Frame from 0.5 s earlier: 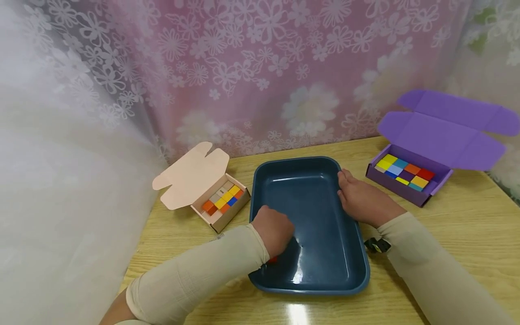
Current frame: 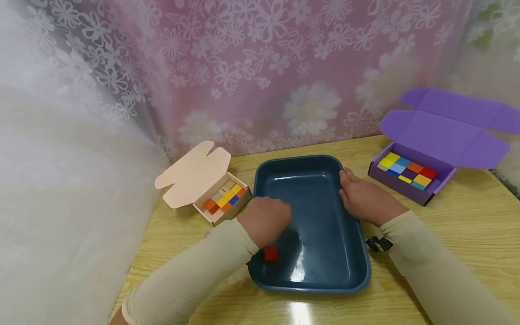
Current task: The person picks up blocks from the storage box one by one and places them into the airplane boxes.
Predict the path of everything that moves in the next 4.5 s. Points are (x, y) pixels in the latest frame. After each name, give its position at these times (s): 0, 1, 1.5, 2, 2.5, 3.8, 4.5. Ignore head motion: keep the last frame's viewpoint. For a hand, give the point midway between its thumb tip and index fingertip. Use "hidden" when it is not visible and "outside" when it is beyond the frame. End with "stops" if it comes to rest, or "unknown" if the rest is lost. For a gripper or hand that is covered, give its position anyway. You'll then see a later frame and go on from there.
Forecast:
red cube block: (271, 254) (271, 254) (271, 254) (271, 254) hidden (221, 210) (223, 212)
left hand: (284, 224) (222, 210) (223, 208) (262, 216) (289, 254) (225, 210) (228, 213)

